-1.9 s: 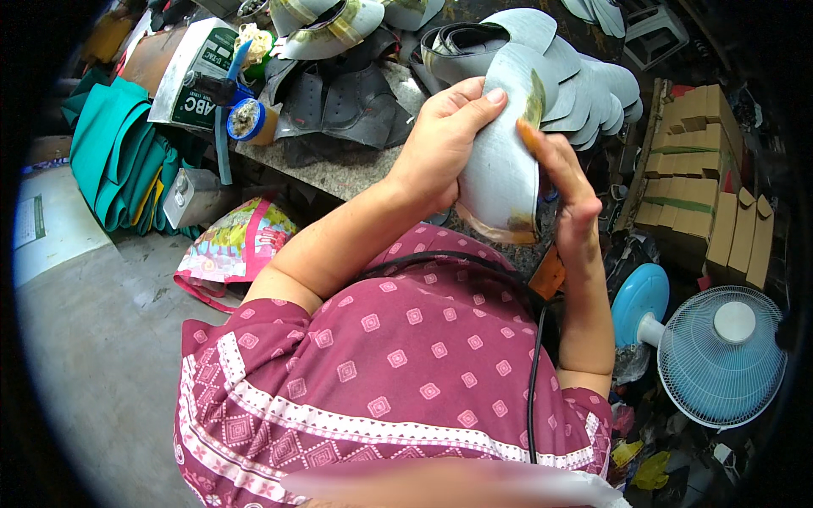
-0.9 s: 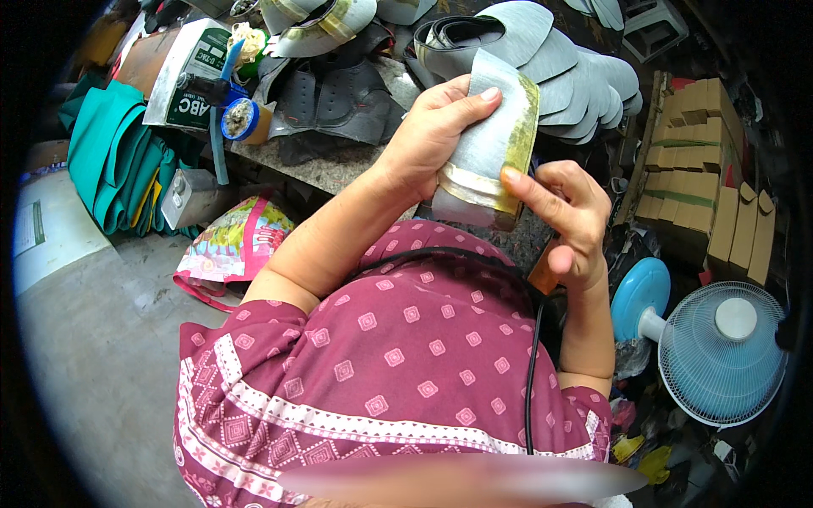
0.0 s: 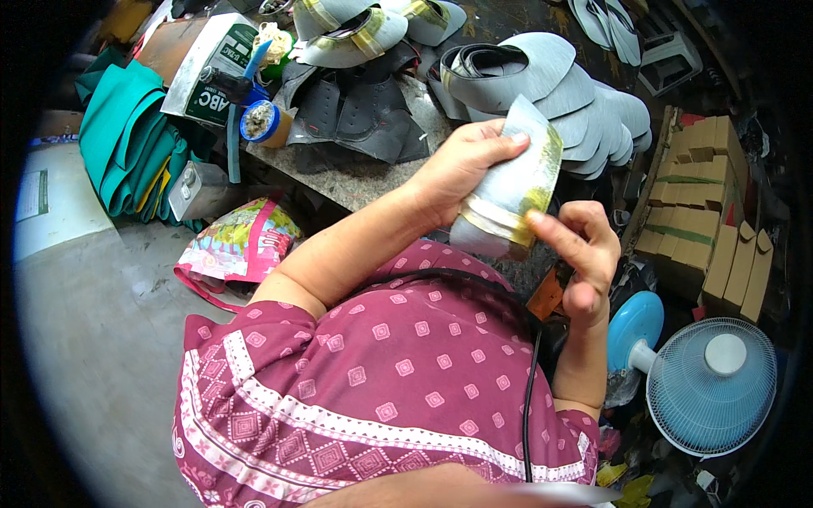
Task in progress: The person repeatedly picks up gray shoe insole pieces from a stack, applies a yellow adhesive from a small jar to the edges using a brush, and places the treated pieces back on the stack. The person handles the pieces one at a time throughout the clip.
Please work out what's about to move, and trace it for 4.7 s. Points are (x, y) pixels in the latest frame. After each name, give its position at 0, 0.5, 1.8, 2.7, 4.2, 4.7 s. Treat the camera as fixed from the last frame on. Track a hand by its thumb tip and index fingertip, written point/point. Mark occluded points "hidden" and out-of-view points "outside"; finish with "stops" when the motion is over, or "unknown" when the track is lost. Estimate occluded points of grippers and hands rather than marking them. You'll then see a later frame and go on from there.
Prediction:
gray shoe upper with glued edge: (512, 182) (556, 87) hidden hidden hidden hidden
gray shoe upper with taped seam: (514, 70) (514, 70) (514, 70) (506, 80) (478, 153) (489, 215)
left hand: (525, 133)/(539, 140) (516, 47)/(556, 29) outside (458, 83)/(458, 86) (383, 133)/(420, 130) (358, 179)/(402, 170)
right hand: (572, 322)/(530, 215) (600, 243)/(627, 174) (562, 197)/(562, 170) (546, 179)/(530, 164) (552, 198)/(558, 163) (554, 225)/(571, 188)

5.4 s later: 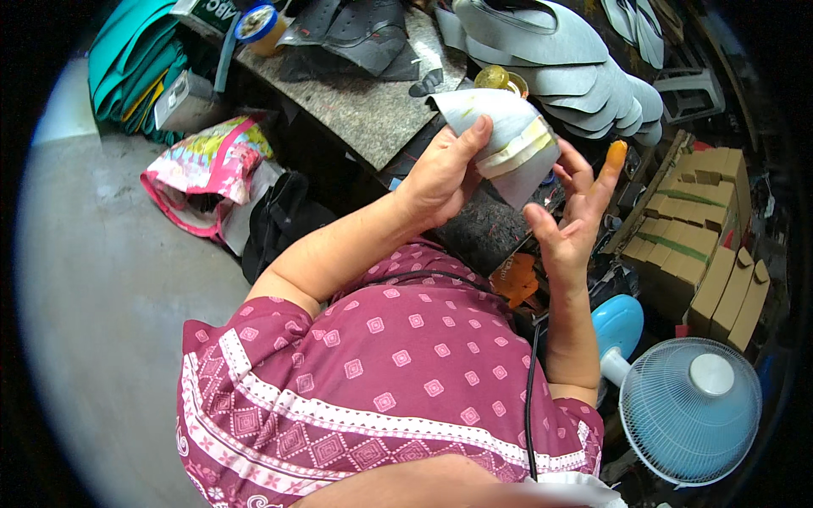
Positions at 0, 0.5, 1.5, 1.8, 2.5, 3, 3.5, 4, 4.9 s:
gray shoe upper with taped seam: (503, 140) (528, 161) (527, 135) (547, 138) (556, 152) (536, 163) (511, 162) (501, 161) (490, 191)
dark blue bag: hidden (342, 312) (369, 316) (317, 332) (236, 238) stops
left hand: (481, 115)/(505, 110) (352, 161)/(369, 163) (372, 289)/(373, 274) (315, 295)/(329, 278) (359, 191)/(358, 168) (508, 129)/(532, 132) (505, 124)/(524, 136) (498, 121)/(515, 131) (492, 146)/(512, 159)
right hand: (525, 201)/(614, 139) (559, 170)/(609, 98) (569, 158)/(618, 89) (578, 158)/(631, 90) (582, 173)/(635, 108) (555, 198)/(615, 141) (585, 192)/(571, 134) (568, 202)/(549, 144) (522, 228)/(512, 169)

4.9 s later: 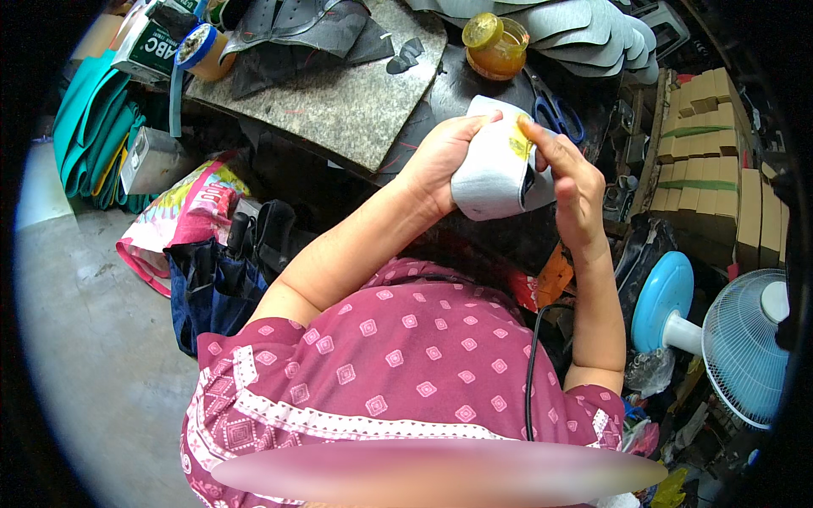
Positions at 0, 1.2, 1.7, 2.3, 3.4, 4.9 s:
gray shoe upper with taped seam: (498, 163) (459, 158) (467, 151) (472, 162) (456, 162) (472, 168)
left hand: (487, 110)/(512, 121) (411, 112)/(485, 106) (451, 105)/(470, 94) (465, 103)/(486, 103) (451, 84)/(472, 88) (454, 83)/(474, 86)
right hand: (562, 187)/(521, 126) (535, 44)/(510, 34) (565, 69)/(537, 50) (528, 139)/(505, 72) (572, 229)/(486, 153) (490, 195)/(488, 144)

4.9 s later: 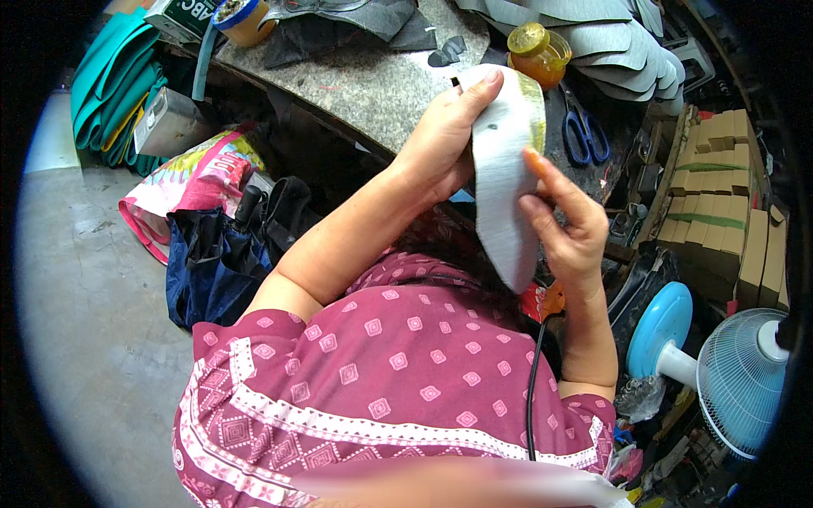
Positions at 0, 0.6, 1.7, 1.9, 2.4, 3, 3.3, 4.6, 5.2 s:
gray shoe upper with taped seam: (506, 171) (483, 148) (493, 178) (488, 174) (486, 181) (496, 189) (489, 184) (489, 176) (477, 170)
left hand: (502, 84)/(518, 91) (465, 103)/(472, 73) (484, 98)/(507, 91) (481, 98)/(504, 92) (488, 98)/(509, 96) (503, 110)/(522, 111) (494, 97)/(513, 100) (472, 119)/(493, 111) (470, 144)/(481, 110)
right hand: (522, 200)/(527, 150) (553, 126)/(557, 100) (577, 194)/(526, 125) (591, 210)/(544, 121) (546, 268)/(507, 165) (555, 210)/(533, 130) (533, 250)/(522, 177) (563, 166)/(566, 132) (605, 49)/(576, 38)

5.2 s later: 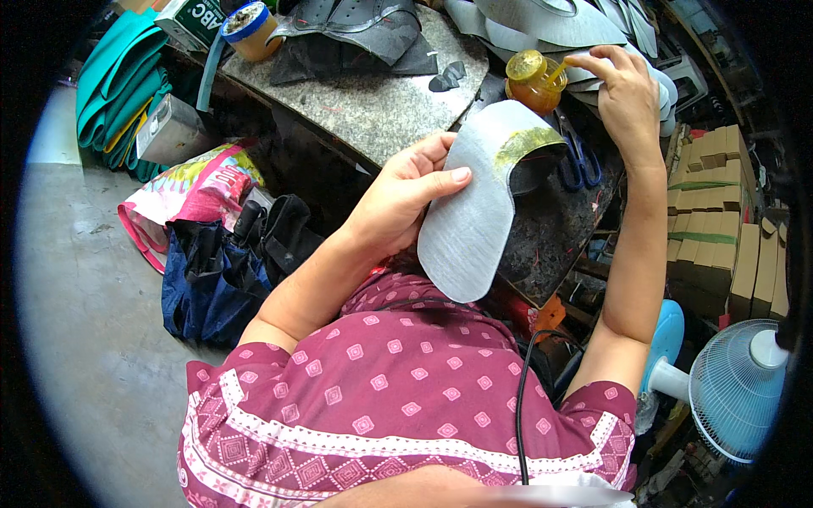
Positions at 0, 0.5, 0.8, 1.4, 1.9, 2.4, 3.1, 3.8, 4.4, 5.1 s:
gray shoe upper with taped seam: (476, 197) (497, 206) (504, 215) (496, 212) (524, 168) (510, 167) (502, 171) (499, 173) (505, 177) (490, 163)
left hand: (471, 172)/(482, 138) (494, 135)/(515, 126) (502, 142)/(523, 136) (502, 140)/(521, 133) (522, 206)/(530, 164) (481, 133)/(505, 134) (477, 120)/(504, 124) (480, 113)/(507, 121) (490, 111)/(516, 120) (476, 128)/(496, 134)
right hand: (602, 76)/(575, 65) (599, 211)/(543, 149) (574, 224)/(549, 150) (579, 238)/(537, 181) (545, 217)/(555, 180) (508, 240)/(534, 184) (515, 248)/(537, 192) (531, 278)/(536, 195) (556, 280)/(542, 192) (540, 232)/(540, 192)

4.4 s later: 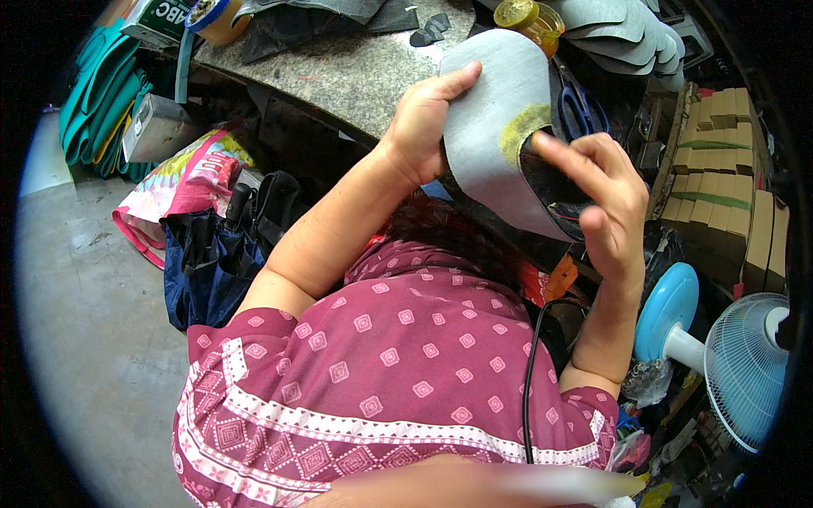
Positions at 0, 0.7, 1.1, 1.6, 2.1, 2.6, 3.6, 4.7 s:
gray shoe upper with taped seam: (498, 131) (479, 117) (475, 108) (482, 104) (521, 122) (523, 151) (482, 142) (485, 137)
left hand: (474, 61)/(506, 70) (459, 80)/(484, 86) (439, 96)/(469, 80) (458, 99)/(474, 82) (486, 95)/(510, 86) (502, 96)/(524, 99) (478, 76)/(500, 74) (471, 107)/(498, 94)
right hand: (558, 241)/(538, 144) (539, 189)/(537, 145) (584, 24)/(556, 12) (610, 29)/(572, 9) (615, 146)/(549, 69) (577, 169)/(548, 80) (602, 196)/(512, 141) (566, 71)/(577, 50)

